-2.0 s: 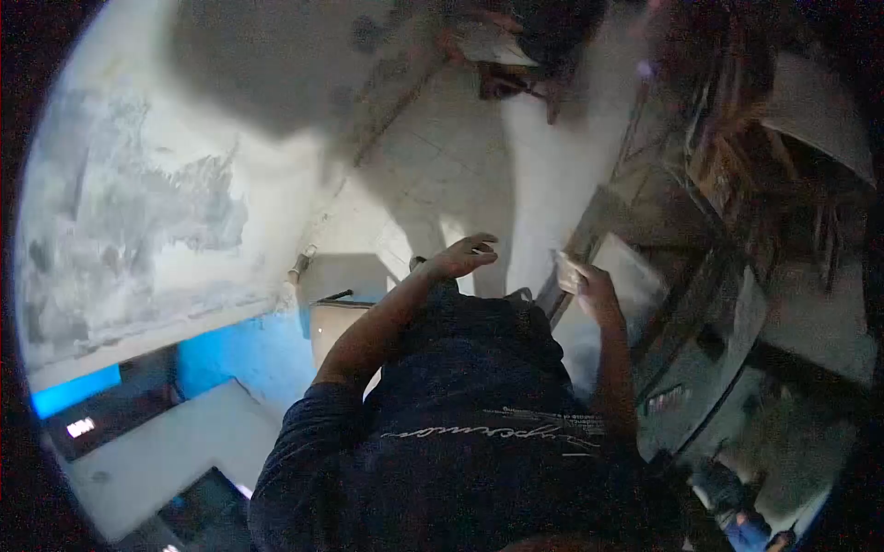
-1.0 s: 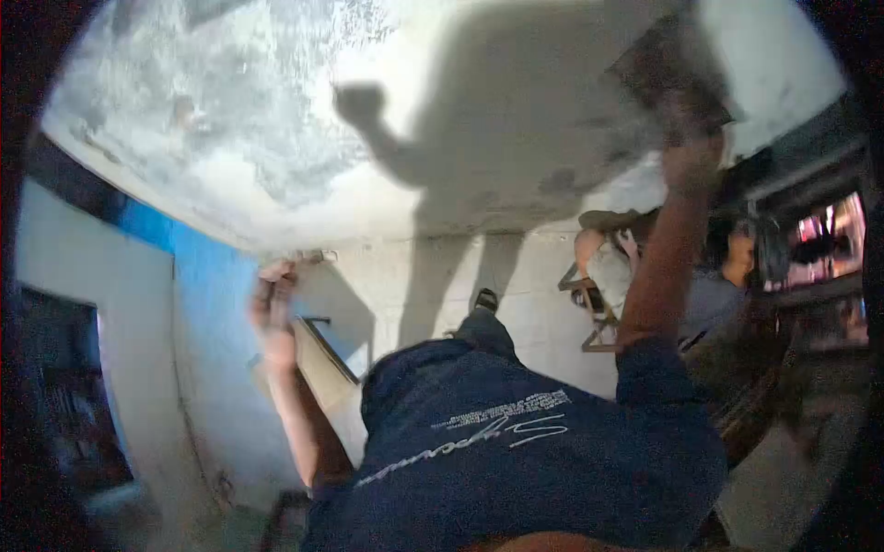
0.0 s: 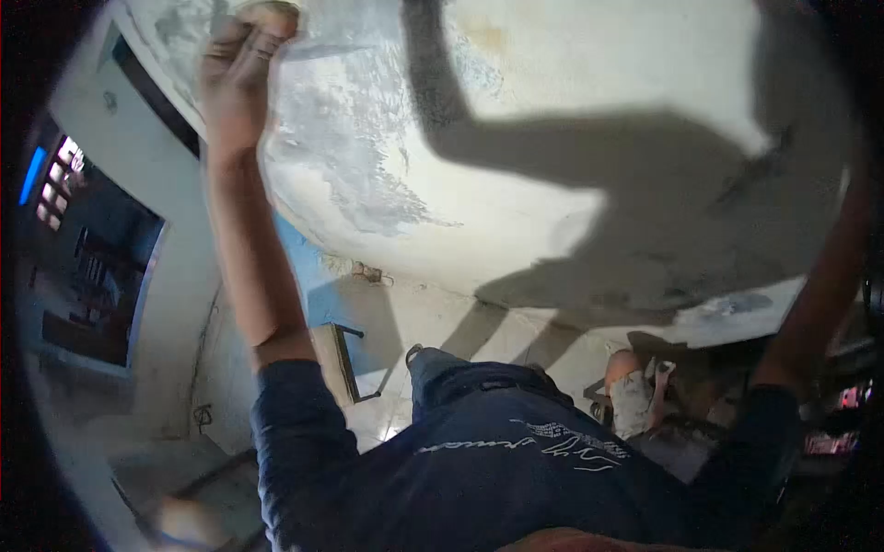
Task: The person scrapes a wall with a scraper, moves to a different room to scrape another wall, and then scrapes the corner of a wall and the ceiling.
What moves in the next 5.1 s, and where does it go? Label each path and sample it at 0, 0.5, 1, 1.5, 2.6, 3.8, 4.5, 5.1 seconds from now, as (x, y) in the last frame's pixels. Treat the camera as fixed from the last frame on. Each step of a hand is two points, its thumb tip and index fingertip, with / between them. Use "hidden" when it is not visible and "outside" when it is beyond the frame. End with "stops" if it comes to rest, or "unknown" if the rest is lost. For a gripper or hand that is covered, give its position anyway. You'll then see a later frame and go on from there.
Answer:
rusty rectangular metal scraper: (659, 6) (478, 6) outside outside outside outside outside outside
left hand: (280, 31)/(294, 24) (411, 265)/(416, 265) (356, 263)/(361, 260) (421, 266)/(425, 264) (409, 274)/(414, 272) (385, 268)/(389, 264) (387, 268)/(391, 267) (413, 297)/(416, 292)

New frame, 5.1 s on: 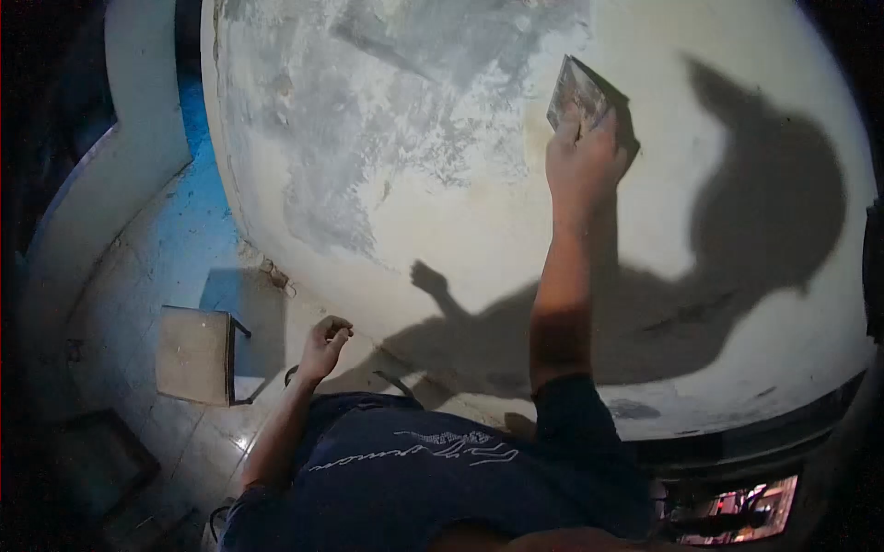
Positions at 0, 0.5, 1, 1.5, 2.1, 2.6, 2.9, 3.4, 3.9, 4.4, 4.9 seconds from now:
rusty rectangular metal scraper: (576, 99) (534, 113) (429, 350) (389, 348) (383, 314) (495, 332) (547, 310) (552, 174) (551, 154) (424, 329) (521, 317)
left hand: (348, 335)/(352, 331) (367, 373)/(366, 366) (335, 379)/(334, 371) (261, 364)/(268, 360) (296, 371)/(302, 367) (471, 326)/(482, 329) (529, 291)/(540, 309) (534, 147)/(550, 167) (530, 125)/(543, 149) (367, 340)/(362, 341) (395, 352)/(398, 338)
right hand: (579, 109)/(598, 104) (528, 126)/(541, 124) (438, 345)/(434, 339) (415, 353)/(413, 349) (382, 330)/(378, 325) (474, 358)/(476, 339) (529, 317)/(525, 304) (530, 180)/(528, 171) (528, 162)/(530, 150) (422, 332)/(424, 323) (500, 337)/(510, 320)

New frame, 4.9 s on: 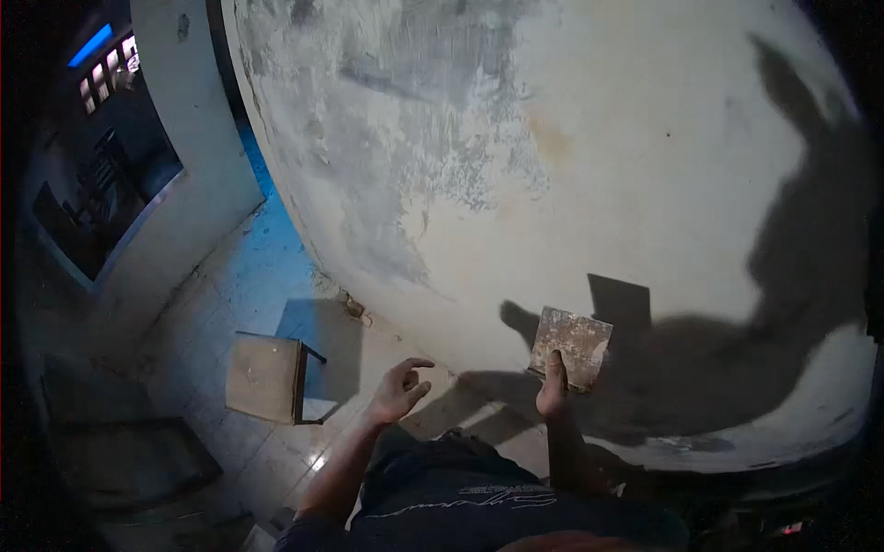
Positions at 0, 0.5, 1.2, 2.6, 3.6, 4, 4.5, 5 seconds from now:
rusty rectangular metal scraper: (570, 348) (575, 329) (554, 244) (450, 384) (582, 193) (562, 163) (426, 250) (302, 343)
left hand: (425, 385)/(431, 371) (501, 360)/(497, 364) (400, 357)/(403, 362) (449, 382)/(444, 358) (480, 382)/(491, 369) (403, 373)/(414, 364) (352, 346)/(367, 339) (289, 344)/(312, 336)
right hand: (547, 370)/(558, 351) (561, 342)/(562, 329) (525, 249)/(529, 243) (454, 398)/(449, 375) (568, 206)/(568, 176) (545, 169)/(544, 140) (418, 265)/(412, 240) (312, 351)/(291, 334)

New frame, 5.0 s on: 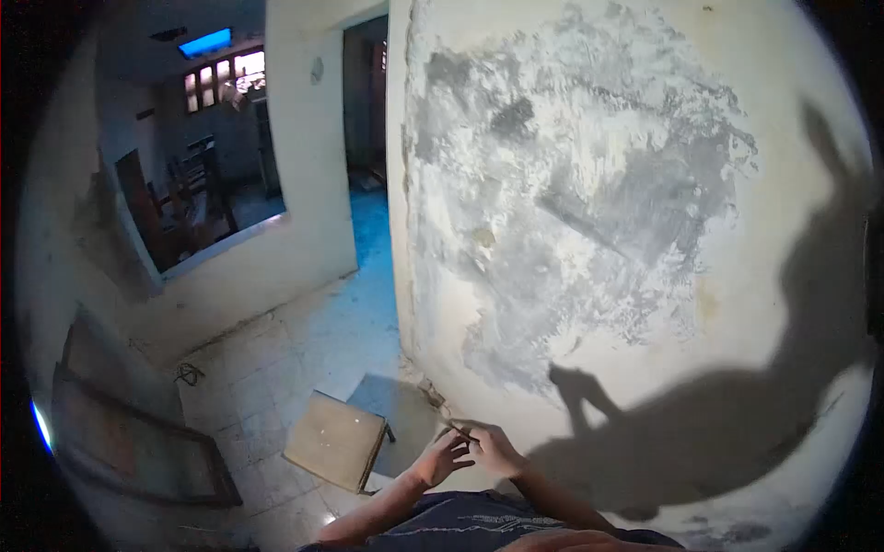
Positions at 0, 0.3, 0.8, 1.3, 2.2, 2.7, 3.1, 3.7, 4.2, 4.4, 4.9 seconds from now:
rusty rectangular metal scraper: (463, 432) (455, 435) (566, 445) (630, 483) (715, 288) (734, 289) (732, 286) (723, 278) (687, 296) (613, 386) (592, 438)
left hand: (455, 432)/(468, 427) (441, 434)/(460, 429) (560, 442)/(563, 436) (630, 482)/(625, 478) (628, 395)/(631, 400) (545, 405)/(549, 407) (549, 409)/(552, 413) (502, 403)/(502, 404) (501, 402)/(502, 402) (501, 413)/(504, 411) (581, 434)/(589, 427)
right hand: (471, 440)/(455, 423) (461, 443)/(443, 433) (566, 456)/(562, 438) (633, 481)/(632, 478) (716, 305)/(721, 297) (730, 289)/(734, 284) (727, 290)/(731, 289) (725, 291)/(728, 286) (676, 301)/(678, 301) (605, 382)/(609, 388) (591, 444)/(592, 437)

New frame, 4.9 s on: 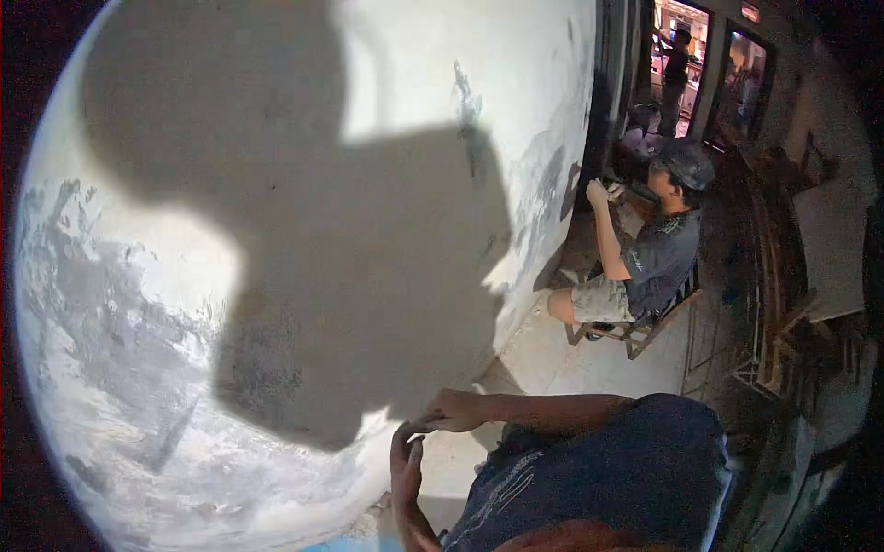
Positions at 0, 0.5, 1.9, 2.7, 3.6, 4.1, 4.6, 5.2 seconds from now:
rusty rectangular metal scraper: (421, 425) (368, 409) (65, 304) (239, 281) (247, 276) (319, 414) (469, 382) (382, 269)
left hand: (417, 442)/(408, 426) (391, 474)/(365, 455) (403, 519)/(385, 509) (395, 472)/(394, 464) (394, 503)/(392, 494) (431, 511)/(430, 506) (474, 415)/(464, 415) (490, 398)/(475, 396)
right hand: (429, 428)/(420, 424) (381, 422)/(363, 417) (73, 324)/(76, 280) (262, 277)/(255, 257) (251, 297)/(247, 284) (333, 412)/(324, 410) (477, 377)/(467, 377) (394, 265)/(369, 265)

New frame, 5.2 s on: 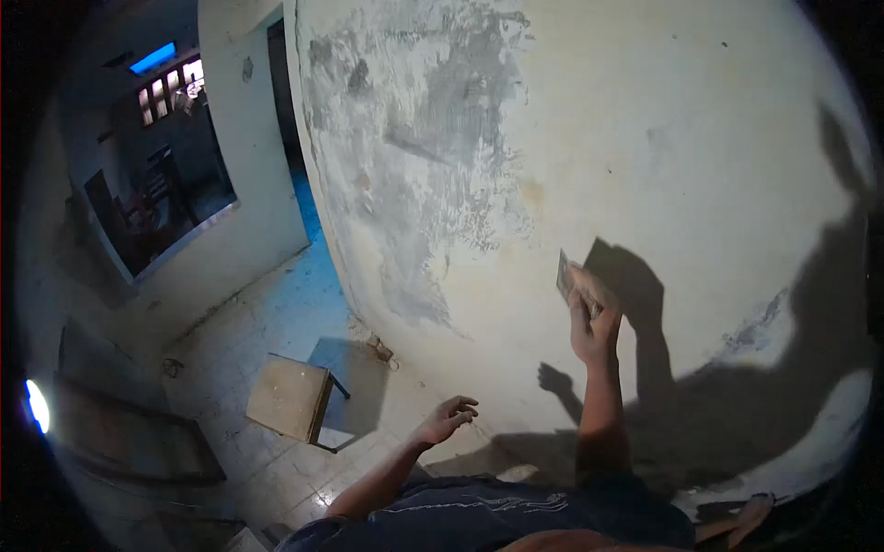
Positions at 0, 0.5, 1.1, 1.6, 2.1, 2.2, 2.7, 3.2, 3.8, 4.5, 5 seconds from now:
rusty rectangular metal scraper: (573, 283) (518, 180) (534, 197) (531, 185) (529, 181) (532, 179) (523, 177) (513, 178) (511, 192) (517, 177) (476, 367)
left hand: (472, 416)/(476, 405) (430, 396)/(437, 390) (405, 362)/(412, 361) (409, 357)/(416, 355) (393, 354)/(399, 350) (396, 362)/(401, 358) (400, 374)/(404, 371) (383, 362)/(386, 360) (367, 344)/(370, 339) (366, 346)/(364, 337) (376, 381)/(377, 377)
right hand: (579, 294)/(573, 270) (528, 189)/(529, 159) (526, 193)/(531, 166) (528, 194)/(531, 161) (530, 191)/(532, 160) (533, 189)/(536, 157) (527, 189)/(525, 157) (519, 185)/(528, 161) (505, 186)/(515, 160) (526, 187)/(541, 163) (484, 364)/(485, 357)

